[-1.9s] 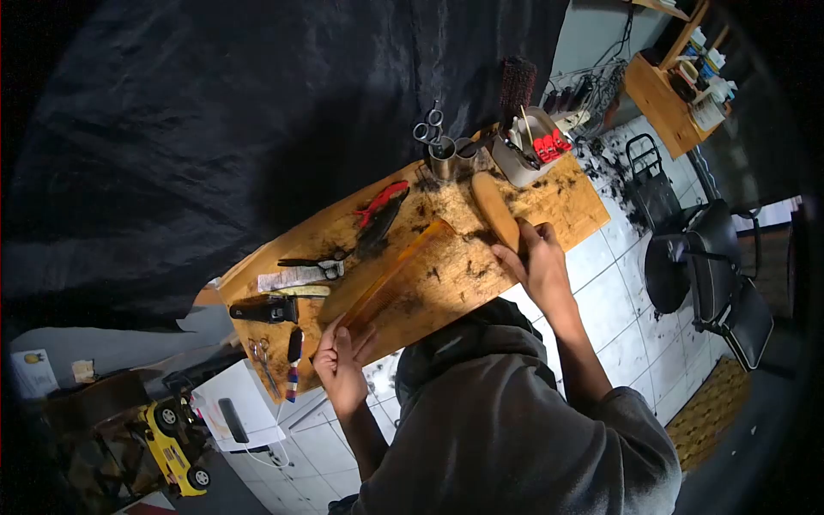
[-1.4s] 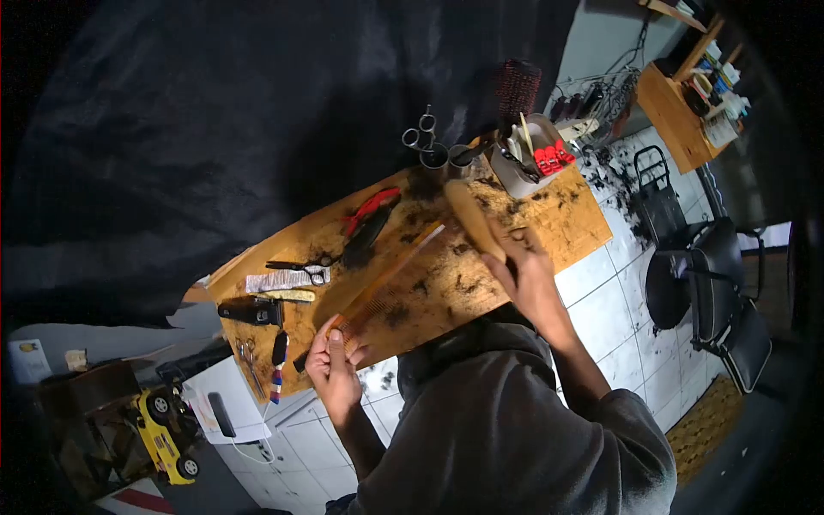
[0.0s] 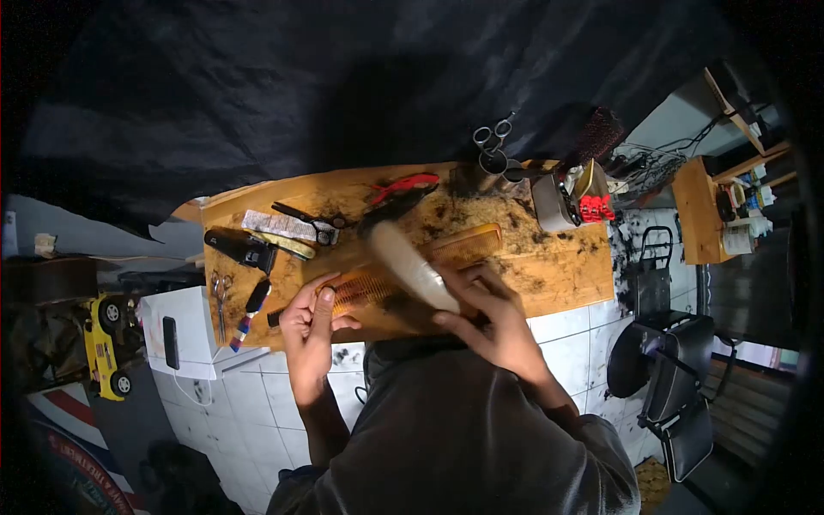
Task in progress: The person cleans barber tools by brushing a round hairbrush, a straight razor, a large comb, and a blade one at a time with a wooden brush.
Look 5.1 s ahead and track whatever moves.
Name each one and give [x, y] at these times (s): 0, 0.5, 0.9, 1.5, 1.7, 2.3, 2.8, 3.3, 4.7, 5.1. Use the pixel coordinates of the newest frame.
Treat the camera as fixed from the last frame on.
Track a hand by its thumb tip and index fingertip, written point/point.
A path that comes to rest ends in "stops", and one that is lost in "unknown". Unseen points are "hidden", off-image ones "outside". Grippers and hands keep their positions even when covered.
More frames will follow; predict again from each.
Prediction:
large amber comb: [418, 257] [396, 281] [422, 233] [385, 245] [387, 248] [392, 289] [379, 286] [392, 275] [394, 266] [393, 282]
wooden brush: [431, 286] [504, 262] [535, 249] [474, 247] [446, 302] [438, 285] [446, 271] [483, 225] [419, 346] [462, 256]
left hand: [325, 289]/[336, 276] [312, 286]/[327, 272] [321, 235]/[323, 227] [348, 248]/[391, 220] [364, 255]/[395, 250] [362, 275]/[395, 292] [361, 273]/[393, 277] [370, 261]/[404, 271] [369, 257]/[405, 265] [371, 268]/[407, 279]
right hand: [448, 317]/[448, 270] [487, 282]/[492, 264] [504, 265]/[519, 262] [470, 267]/[488, 225] [452, 328]/[447, 290] [452, 309]/[449, 283] [456, 304]/[453, 275] [484, 251]/[491, 237] [430, 369]/[417, 337] [473, 289]/[476, 264]

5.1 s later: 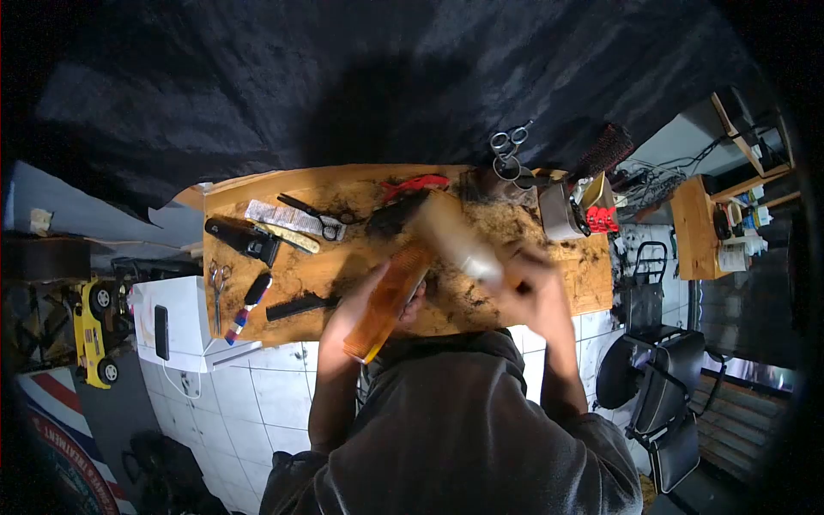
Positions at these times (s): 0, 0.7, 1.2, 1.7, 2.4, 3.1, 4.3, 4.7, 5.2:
large amber comb: [400, 281] [402, 264] [407, 265] [402, 282] [411, 272] [412, 304] [372, 278] [355, 259] [361, 255]
wooden brush: [474, 257] [422, 350] [432, 331] [474, 247] [435, 336] [503, 243] [474, 250] [462, 262] [470, 265]
left hand: [380, 265]/[414, 278] [383, 248]/[417, 252] [384, 247]/[410, 257] [387, 260]/[418, 268] [383, 261]/[403, 261] [392, 284]/[424, 312] [394, 289]/[393, 282] [364, 276]/[367, 262] [360, 272]/[372, 267]
right hand: [484, 290]/[487, 266] [433, 370]/[425, 337] [444, 357]/[441, 321] [478, 280]/[487, 246] [445, 360]/[442, 327] [483, 262]/[490, 242] [480, 286]/[494, 243] [478, 294]/[480, 243] [485, 301]/[482, 271]

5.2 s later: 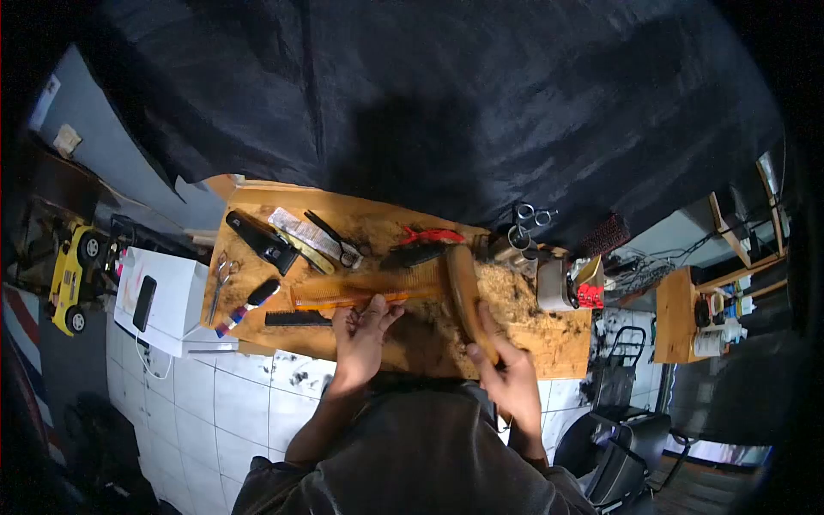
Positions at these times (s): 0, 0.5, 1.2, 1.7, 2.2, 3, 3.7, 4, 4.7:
large amber comb: [379, 286] [377, 282] [399, 302] [383, 297] [381, 299] [385, 284] [407, 306] [387, 284] [405, 304]
wooden brush: [472, 315] [472, 316] [483, 298] [472, 295] [470, 290] [449, 308] [482, 272] [446, 305] [469, 276]
left hand: [374, 301]/[385, 299] [374, 301]/[381, 295] [409, 314]/[416, 310] [400, 314]/[402, 306] [400, 314]/[408, 307] [392, 301]/[395, 290] [425, 318]/[430, 312] [401, 299]/[407, 297] [423, 315]/[427, 310]
right hand: [480, 348]/[481, 323] [478, 355]/[484, 323] [478, 323]/[492, 287] [469, 324]/[477, 292] [468, 315]/[482, 274] [455, 337]/[464, 290] [474, 296]/[491, 254] [450, 337]/[459, 291] [461, 298]/[480, 258]

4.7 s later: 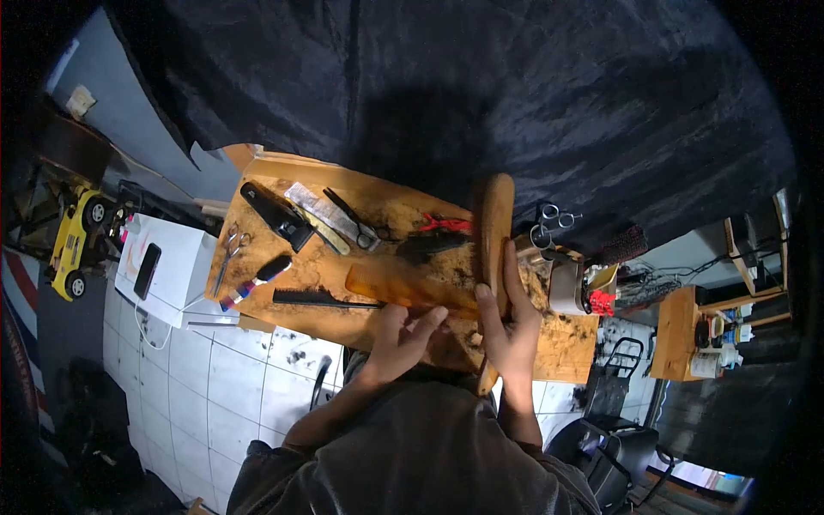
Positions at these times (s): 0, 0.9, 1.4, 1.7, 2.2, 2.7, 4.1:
large amber comb: [425, 292] [429, 291] [439, 298] [427, 282] [434, 291] [441, 294] [442, 289]
wooden brush: [493, 270] [479, 271] [472, 273] [439, 296] [439, 293] [439, 289] [394, 289]
left hand: [442, 305]/[446, 300] [446, 305]/[451, 299] [449, 316]/[449, 315] [419, 308]/[421, 318] [428, 320]/[434, 324] [448, 324]/[444, 302] [440, 318]/[437, 294]
right hand: [483, 291]/[505, 253] [470, 289]/[491, 247] [461, 301]/[479, 258] [442, 331]/[454, 278] [443, 331]/[454, 278] [443, 329]/[453, 272] [404, 334]/[410, 278]

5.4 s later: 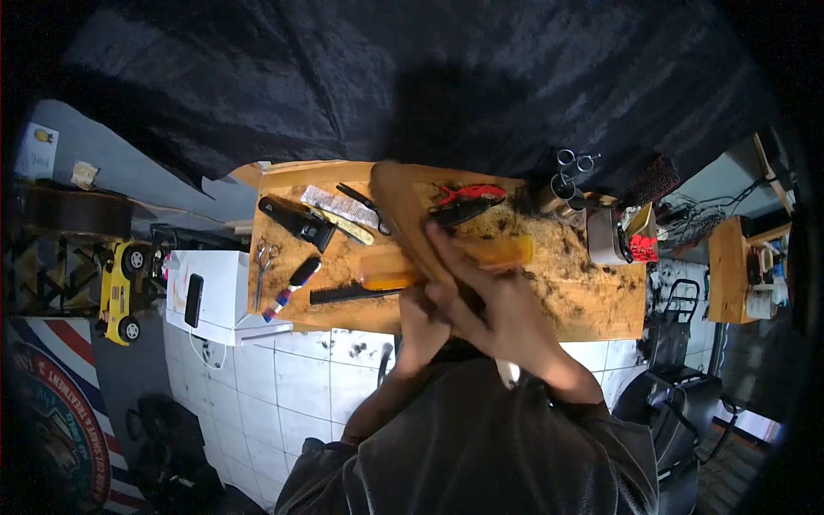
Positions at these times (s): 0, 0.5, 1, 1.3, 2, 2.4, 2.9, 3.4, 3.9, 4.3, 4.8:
large amber comb: [447, 260] [445, 256] [441, 254] [451, 267] [430, 254] [435, 252] [428, 255] [417, 246] [411, 246] [416, 254] [405, 250]
wooden brush: [429, 257] [435, 254] [435, 272] [457, 238] [438, 277] [461, 258] [477, 259] [474, 275] [473, 278] [508, 251] [503, 260]
left hand: [447, 290]/[452, 279] [449, 290]/[449, 280] [446, 293]/[447, 272] [452, 300]/[459, 294] [427, 290]/[421, 291] [430, 278]/[442, 282] [432, 271]/[445, 265] [423, 262]/[435, 255] [426, 266]/[435, 260] [430, 271]/[444, 264] [417, 265]/[427, 254]
right hand: [439, 293]/[439, 228] [448, 294]/[449, 226] [450, 311]/[445, 249] [457, 278]/[469, 211] [459, 307]/[454, 251] [472, 300]/[475, 240] [488, 299]/[491, 242] [491, 308]/[492, 256] [492, 306]/[494, 258] [505, 290]/[516, 235] [508, 292]/[515, 241]

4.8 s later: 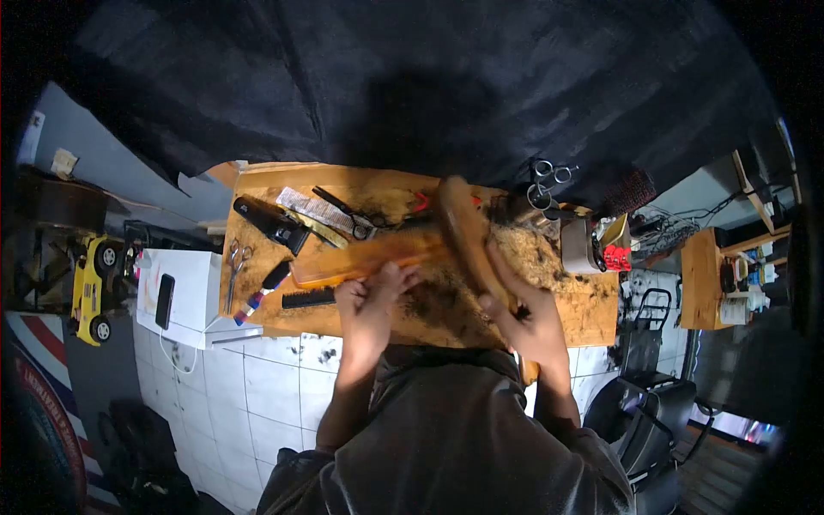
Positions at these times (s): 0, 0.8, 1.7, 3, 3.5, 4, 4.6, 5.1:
large amber comb: [381, 255] [409, 270] [402, 289] [451, 270] [436, 261] [417, 254] [410, 279] [415, 284]
wooden brush: [480, 267] [518, 239] [512, 247] [513, 258] [476, 275] [459, 300] [473, 262] [490, 256]
left hand: [393, 270]/[404, 260] [413, 289]/[424, 284] [407, 283]/[418, 269] [433, 311]/[451, 268] [407, 281]/[431, 263] [377, 278]/[405, 267] [387, 277]/[422, 267] [388, 291]/[422, 277]
right hand: [485, 299]/[492, 248] [510, 260]/[528, 215] [492, 283]/[505, 247] [512, 288]/[527, 261] [494, 301]/[501, 267] [475, 325]/[479, 290] [483, 293]/[491, 264] [495, 291]/[501, 264]

